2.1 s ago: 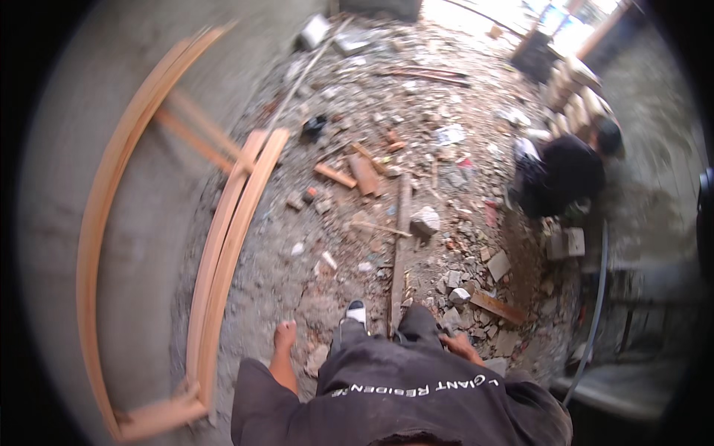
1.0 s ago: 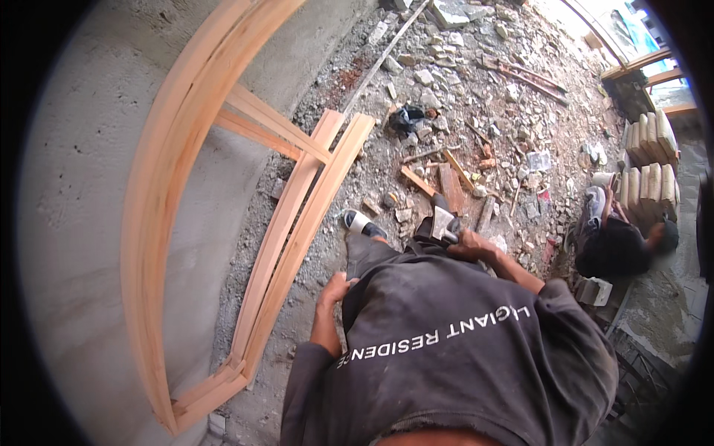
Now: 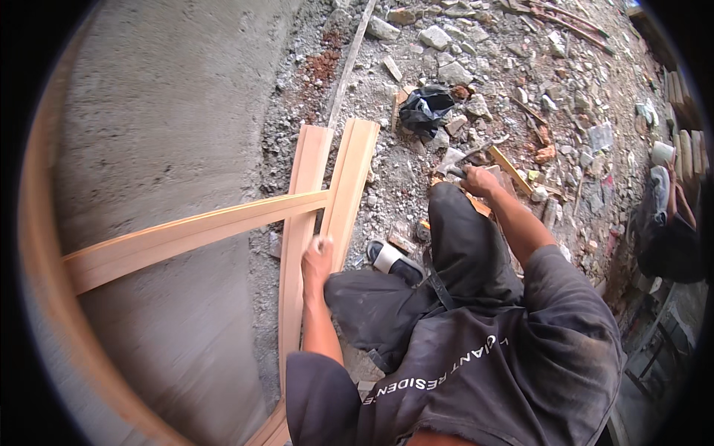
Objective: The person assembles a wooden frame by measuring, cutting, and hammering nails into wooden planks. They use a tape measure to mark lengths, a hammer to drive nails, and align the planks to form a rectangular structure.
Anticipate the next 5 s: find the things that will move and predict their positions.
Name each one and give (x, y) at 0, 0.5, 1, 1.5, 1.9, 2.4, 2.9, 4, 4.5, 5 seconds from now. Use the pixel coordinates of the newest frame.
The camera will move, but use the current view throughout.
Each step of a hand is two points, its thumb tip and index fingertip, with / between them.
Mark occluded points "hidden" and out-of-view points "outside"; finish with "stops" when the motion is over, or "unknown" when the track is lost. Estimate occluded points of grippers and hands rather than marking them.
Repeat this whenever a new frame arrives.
metal-handled hatchet hammer: (459, 172) (448, 160) (452, 158) (452, 158) (452, 158) (452, 158) (452, 158) (452, 158) (453, 162) (475, 164)
weathered reddish-brown plank: (501, 182) (501, 182) (495, 186) (501, 114) (395, 117) (346, 139) (344, 144) (341, 144) (345, 143) (407, 146)
narrow light-brown wood piece: (476, 203) (476, 203) (476, 203) (476, 203) (466, 196) (453, 187) (439, 178) (450, 125) (459, 80) (459, 80)
left hand: (333, 242)/(325, 243) (348, 208)/(326, 197) (346, 207)/(326, 196) (351, 204)/(330, 195) (386, 160)/(349, 139) (357, 171)/(330, 161) (355, 170)/(334, 163) (354, 168)/(330, 166) (378, 160)/(363, 159) (411, 172)/(400, 159)
right hand: (463, 181)/(465, 176) (456, 166)/(460, 159) (493, 201)/(507, 193) (515, 111)/(511, 114) (406, 102)/(408, 108) (457, 191)/(459, 187) (456, 185)/(455, 181) (452, 140)/(452, 126) (462, 167)/(464, 160) (482, 174)/(486, 172)

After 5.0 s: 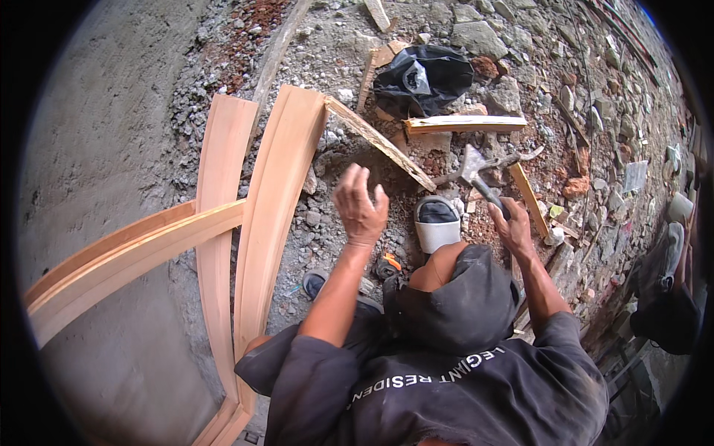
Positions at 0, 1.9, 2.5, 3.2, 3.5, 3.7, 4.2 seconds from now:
metal-handled hatchet hammer: (483, 187) (412, 161) (448, 182) stops
weathered reddish-brown plank: (380, 143) (376, 150) (340, 174) (294, 100) (291, 97) (299, 92) (292, 110)
left hand: (380, 187)/(365, 164) (360, 177)/(349, 168) (303, 195)/(292, 182) (295, 147)/(269, 118) (287, 139)/(264, 112) (306, 156)/(287, 133) (383, 274)/(399, 258)
right hand: (491, 206)/(496, 201) (424, 176)/(443, 175) (421, 163)/(427, 132) (357, 185)/(359, 179) (444, 173)/(444, 168) (462, 180)/(463, 174) (461, 189)/(462, 185)

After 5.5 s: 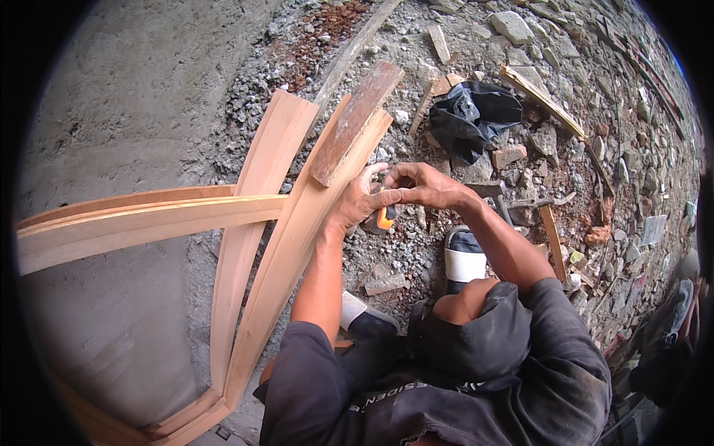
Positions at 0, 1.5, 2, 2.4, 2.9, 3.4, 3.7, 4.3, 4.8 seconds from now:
weathered reddish-brown plank: (356, 123) (356, 123) (347, 128) (346, 131) (347, 134) (351, 126) (351, 126) (355, 117) (365, 102)
black and orange tape measure: (379, 217) (339, 209) (343, 208) (344, 208) (345, 208) (345, 206) (352, 216) (387, 246) (378, 246)
left hand: (398, 193)/(385, 168) (334, 179)/(311, 176) (335, 177)/(310, 174) (336, 177)/(312, 175) (336, 177)/(312, 174) (336, 176)/(312, 171) (346, 189)/(335, 179) (395, 228)/(379, 221) (356, 149)/(331, 133)
right hand: (392, 198)/(389, 188) (401, 70)/(405, 73) (356, 114)/(350, 80) (355, 126)/(353, 94) (356, 126)/(353, 95) (359, 81)/(368, 59) (422, 79)/(431, 75) (384, 72)/(404, 67) (393, 64)/(416, 56)

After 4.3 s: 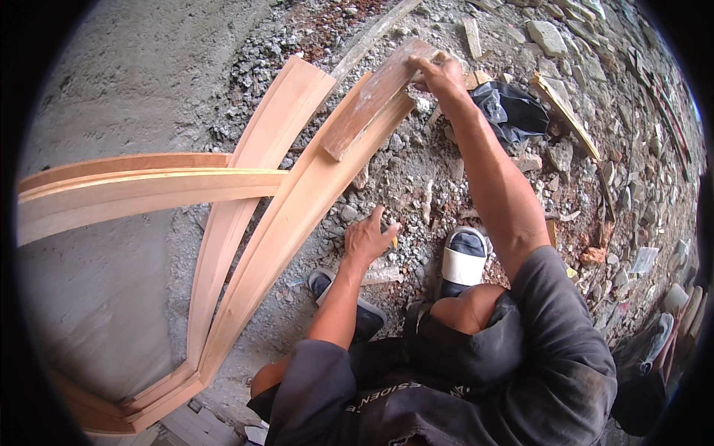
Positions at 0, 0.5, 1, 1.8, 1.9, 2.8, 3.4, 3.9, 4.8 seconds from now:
weathered reddish-brown plank: (377, 98) (391, 83) (394, 82) (394, 80) (400, 77) (395, 76) (397, 79) stops
narrow light-brown wood piece: (569, 115) (569, 115) (569, 115) (569, 115) (569, 115) (557, 76) (508, 67) (490, 73) (477, 91)
left hand: (398, 221)/(381, 210) (371, 132)/(346, 110) (376, 133)/(353, 111) (378, 135)/(360, 108) (380, 135)/(364, 108) (370, 135)/(357, 107) (379, 132)/(365, 105) (381, 131)/(365, 104) (384, 130)/(355, 104)
right hand: (414, 57)/(433, 55) (424, 50)/(446, 47) (415, 64)/(432, 63) (416, 62)/(423, 64) (419, 63)/(424, 61) (570, 69)/(559, 65) (513, 46)/(510, 43) (500, 51)/(494, 48) (495, 72)/(482, 66)

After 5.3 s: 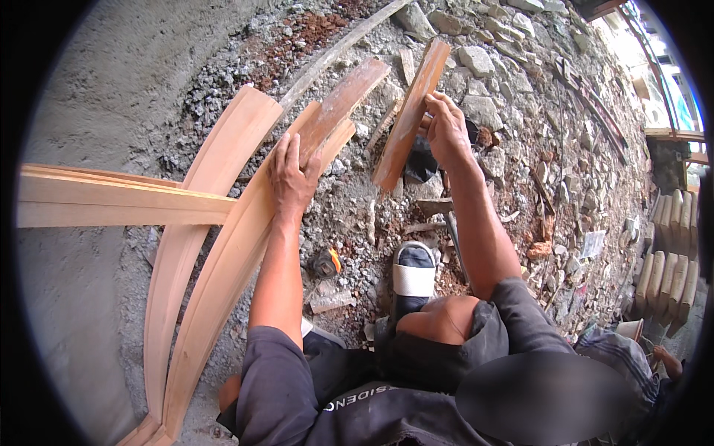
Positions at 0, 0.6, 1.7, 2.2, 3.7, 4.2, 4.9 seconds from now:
metal-handled hatchet hammer: (452, 230) (452, 230) (449, 212) (448, 226) (389, 197) (398, 193) (402, 191)
narrow light-brown wood piece: (412, 115) (411, 134) (324, 220) (329, 215) (327, 216) (328, 210) (319, 216)
left hand: (317, 155)/(294, 135) (320, 155)/(295, 133) (279, 270)/(281, 252) (289, 255)/(288, 236) (291, 260)/(280, 247) (292, 257)/(280, 245) (278, 258)/(269, 245)
right hand: (430, 97)/(420, 92) (408, 113)/(400, 119) (435, 228)/(446, 217) (446, 243)/(453, 240) (395, 212)/(398, 207) (399, 213)/(403, 215) (403, 206)/(410, 188)

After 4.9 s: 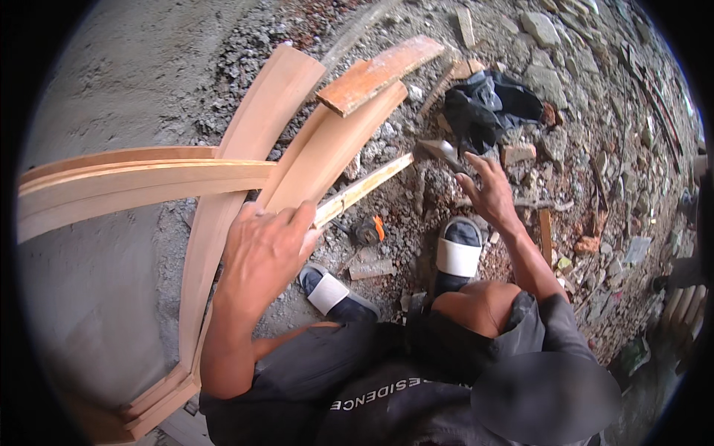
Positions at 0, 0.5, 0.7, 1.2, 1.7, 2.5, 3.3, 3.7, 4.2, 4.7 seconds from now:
metal-handled hatchet hammer: (455, 163) (473, 171) (473, 171) (473, 171) (473, 171) (473, 171) (473, 171) (471, 167) (469, 161) (466, 156)
weathered reddish-brown plank: (378, 74) (378, 74) (378, 74) (389, 64) (384, 63) (384, 66) (393, 61) (393, 57) stops
narrow light-brown wood piece: (361, 190) (441, 99) (521, 74) (539, 38) (508, 59) stops
left hand: (314, 233)/(304, 219) (284, 158)/(272, 88) (328, 98)/(294, 59) (372, 113)/(342, 83) (361, 115)/(336, 86) (370, 112)/(340, 84) (378, 107)/(360, 81) (356, 89)/(358, 83) (350, 73)/(349, 73) (367, 69)/(363, 71)
right hand: (456, 179)/(464, 160) (431, 124)/(430, 106) (553, 46)/(554, 32) (596, 31)/(611, 31) (545, 70)/(546, 67) (490, 108)/(493, 109) (445, 62)/(446, 62) (371, 92)/(372, 84) (369, 106)/(369, 98) (463, 178)/(469, 161)

